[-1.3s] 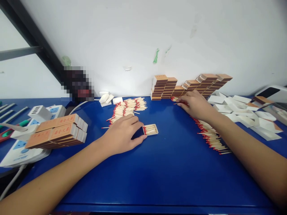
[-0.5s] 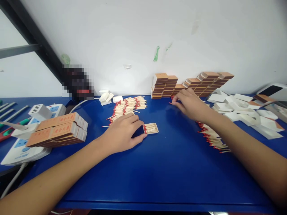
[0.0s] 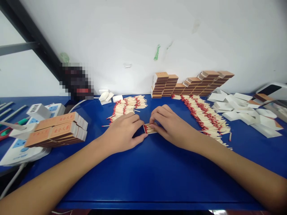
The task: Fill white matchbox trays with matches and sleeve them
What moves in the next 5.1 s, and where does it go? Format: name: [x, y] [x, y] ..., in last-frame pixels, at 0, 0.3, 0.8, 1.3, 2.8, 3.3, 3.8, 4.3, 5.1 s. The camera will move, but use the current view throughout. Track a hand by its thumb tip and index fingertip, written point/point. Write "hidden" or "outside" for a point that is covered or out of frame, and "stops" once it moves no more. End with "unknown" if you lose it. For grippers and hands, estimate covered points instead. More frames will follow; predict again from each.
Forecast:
small bunch of red-tipped matches: hidden hidden hidden hidden [177, 99] [178, 101] [175, 104] [173, 106] [172, 108]
right hand: [151, 125]/[152, 127] [153, 124]/[154, 128] [164, 109]/[164, 111] [178, 100]/[176, 100] [178, 99]/[175, 100] [178, 99]/[175, 99] [175, 102]/[176, 103] [174, 104]/[174, 105] [175, 105]/[176, 106]

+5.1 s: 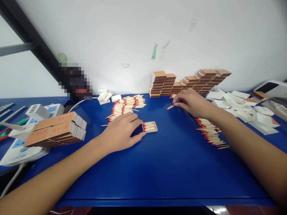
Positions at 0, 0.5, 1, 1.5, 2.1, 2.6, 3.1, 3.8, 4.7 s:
small bunch of red-tipped matches: [170, 107] [171, 108] [171, 110] [170, 109] [170, 110] [149, 125] [150, 126] hidden hidden
red-tipped match: hidden hidden hidden hidden hidden hidden [175, 111] [170, 110] [173, 102]
right hand: [173, 104]/[174, 105] [171, 107]/[172, 109] [171, 106]/[174, 109] [171, 106]/[173, 110] [170, 108]/[171, 110] [150, 122]/[153, 125] [154, 125]/[156, 128] [168, 109]/[171, 111] [176, 100]/[175, 99]

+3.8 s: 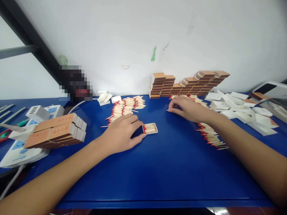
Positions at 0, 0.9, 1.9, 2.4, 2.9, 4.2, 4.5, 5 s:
red-tipped match: [170, 110] [173, 102] [173, 103] [150, 125] [149, 128] [149, 130] hidden hidden
right hand: [168, 109]/[171, 111] [176, 100]/[175, 99] [173, 101]/[175, 103] [153, 121]/[155, 124] [149, 129]/[150, 130] [152, 131]/[151, 132] [152, 131]/[151, 133] [154, 129]/[151, 131]

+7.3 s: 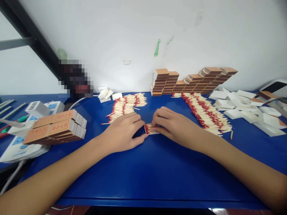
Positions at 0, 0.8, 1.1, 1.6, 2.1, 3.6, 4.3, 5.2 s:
right hand: [153, 128]/[154, 129] [154, 128]/[152, 130] [154, 129]/[153, 131] [155, 129]/[154, 132] [155, 129]/[155, 132] [156, 129]/[157, 132] [179, 90]/[180, 94] [195, 81]/[193, 76]

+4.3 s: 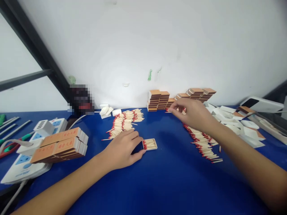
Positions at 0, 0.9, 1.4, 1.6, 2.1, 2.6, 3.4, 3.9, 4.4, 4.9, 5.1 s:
white matchbox tray: [150, 145] [149, 145] [150, 145] [149, 145] [145, 141] [145, 139] [145, 136] [145, 135] [146, 134] hidden hidden
orange matchbox sleeve: [183, 95] [181, 97] [180, 96] [182, 90] [161, 138] [159, 140] [158, 135] [159, 135] [158, 133] [153, 145] [152, 147]
left hand: [145, 150]/[143, 143] [145, 150]/[143, 143] [145, 151]/[143, 143] [145, 151]/[143, 144] [140, 145]/[139, 139] [140, 143]/[138, 137] [140, 141]/[141, 135] [140, 140]/[141, 136] [141, 139]/[142, 134] [154, 156]/[151, 141] [155, 159]/[149, 144]
right hand: [171, 110]/[172, 112] [185, 99]/[182, 95] [181, 99]/[180, 95] [178, 96]/[179, 89] [157, 145]/[155, 136] [161, 145]/[160, 138] [160, 142]/[158, 135] [160, 141]/[158, 135] [159, 138]/[156, 129] [156, 141]/[146, 125] [153, 149]/[143, 130]

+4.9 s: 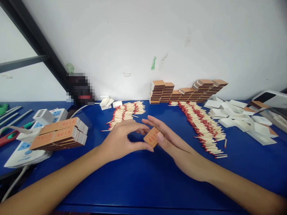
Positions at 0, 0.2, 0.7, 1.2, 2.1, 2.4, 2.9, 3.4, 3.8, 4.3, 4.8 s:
orange matchbox sleeve: [152, 137] [152, 140] [185, 107] [184, 98] [182, 83] [173, 83] [169, 83] [169, 83] [164, 83] [162, 83] [169, 82]
left hand: [153, 149]/[150, 133] [154, 151]/[148, 136] [145, 138]/[144, 134] [145, 144]/[145, 141] [145, 145]/[145, 141] [145, 145]/[145, 142] [145, 145]/[145, 142] [145, 146]/[144, 143] [145, 146]/[144, 144] [145, 146]/[143, 143] [149, 153]/[146, 150]
right hand: [155, 133]/[146, 117] [152, 141]/[143, 122] [174, 110]/[176, 110] unknown

